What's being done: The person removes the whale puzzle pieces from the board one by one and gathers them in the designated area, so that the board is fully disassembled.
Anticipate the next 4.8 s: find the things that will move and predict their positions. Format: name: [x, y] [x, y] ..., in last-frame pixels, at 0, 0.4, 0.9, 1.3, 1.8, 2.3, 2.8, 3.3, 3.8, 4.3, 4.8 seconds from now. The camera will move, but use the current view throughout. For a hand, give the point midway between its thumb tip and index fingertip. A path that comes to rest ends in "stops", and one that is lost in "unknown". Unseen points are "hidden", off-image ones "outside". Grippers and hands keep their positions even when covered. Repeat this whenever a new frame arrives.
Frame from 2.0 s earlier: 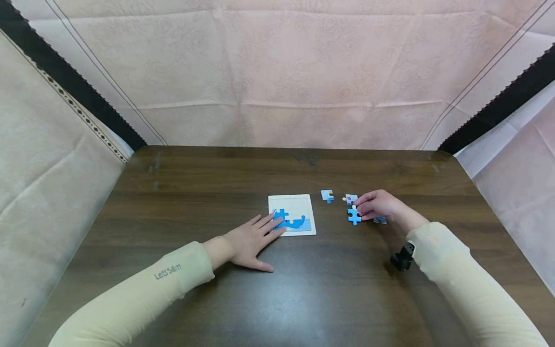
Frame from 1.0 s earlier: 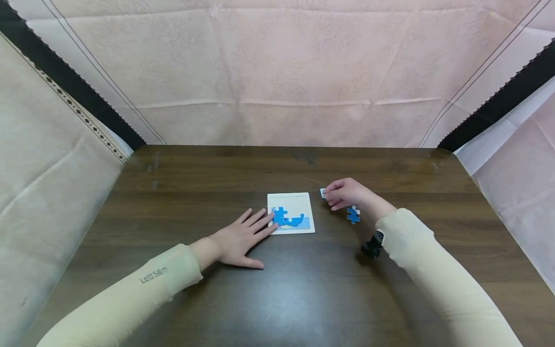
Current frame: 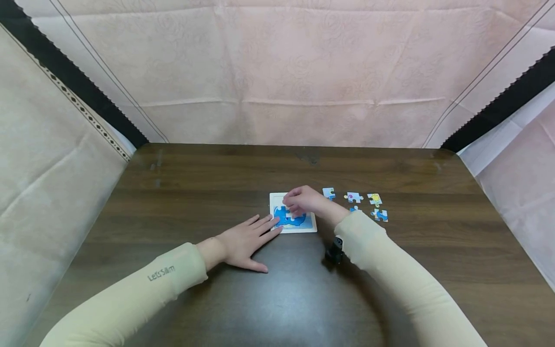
blue whale head puzzle piece: [281, 211] [281, 211] [282, 210] [281, 210] [280, 209] [287, 205] [306, 203] [324, 202] [332, 206] [333, 210] [331, 213]
right hand: [281, 202] [280, 203] [280, 205] [280, 207] [279, 206] [288, 200] [307, 197] [325, 197] [333, 201] stops

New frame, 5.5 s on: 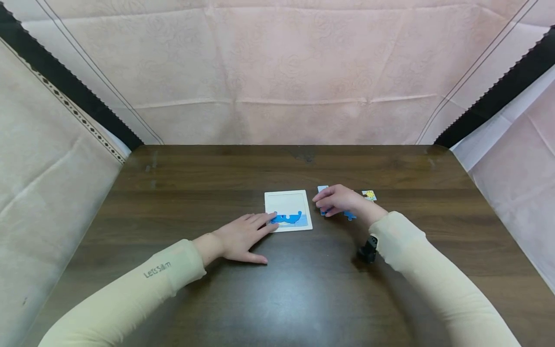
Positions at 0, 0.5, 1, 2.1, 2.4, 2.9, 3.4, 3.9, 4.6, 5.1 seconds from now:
light blue corner puzzle piece: [301, 220] [301, 220] [301, 220] [298, 219] [298, 219] [314, 213] [342, 213] [361, 220] [375, 228] [374, 231]
left hand: [273, 243] [286, 245] unknown
right hand: [313, 203] [299, 205] [296, 206] [296, 211] [298, 213] [313, 208] [341, 208] [360, 215] [374, 223] [374, 220]

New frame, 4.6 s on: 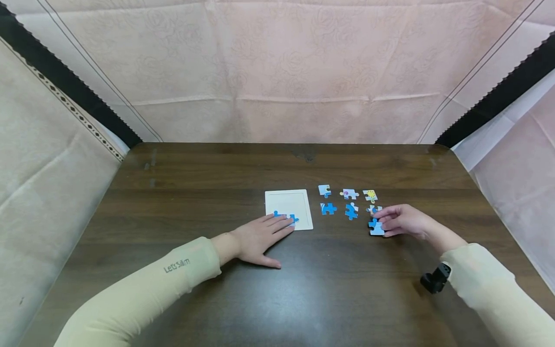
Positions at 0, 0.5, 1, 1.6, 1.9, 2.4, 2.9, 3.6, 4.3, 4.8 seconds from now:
blue whale belly puzzle piece: [291, 219] [291, 219] [291, 219] [291, 219] [291, 219] [291, 219] [288, 219] [294, 215] [317, 212] [333, 217]
right hand: [375, 222] [376, 220] [351, 211] [302, 204] [295, 206] [288, 208] [287, 215] [294, 211] [317, 209] [333, 212]

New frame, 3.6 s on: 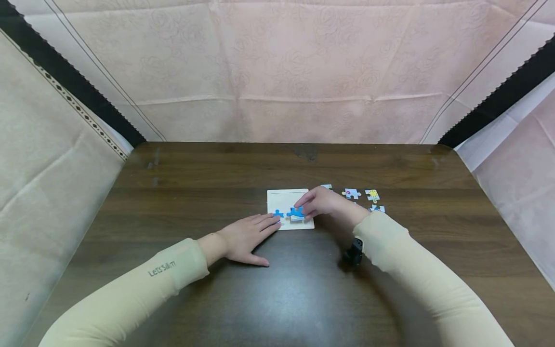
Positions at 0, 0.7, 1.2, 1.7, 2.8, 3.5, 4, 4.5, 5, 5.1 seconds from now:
blue whale belly puzzle piece: [296, 214] [319, 211] [335, 217] [350, 222] [356, 225] stops
right hand: [296, 210] [319, 209] [335, 211] [351, 218] [356, 211] [348, 208] [306, 203] [283, 206] [277, 209] [276, 210]

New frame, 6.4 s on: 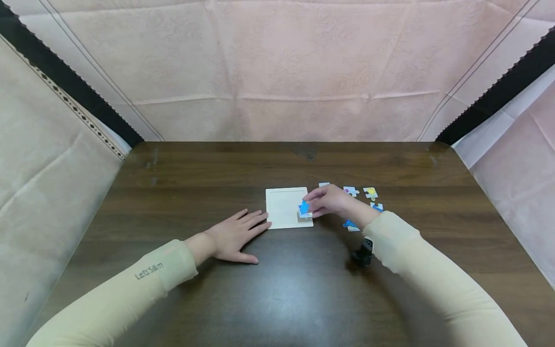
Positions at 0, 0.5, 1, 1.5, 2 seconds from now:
blue whale chin corner puzzle piece: [304, 209] [319, 214] [330, 219] stops
right hand: [303, 204] [318, 209] [328, 213] stops

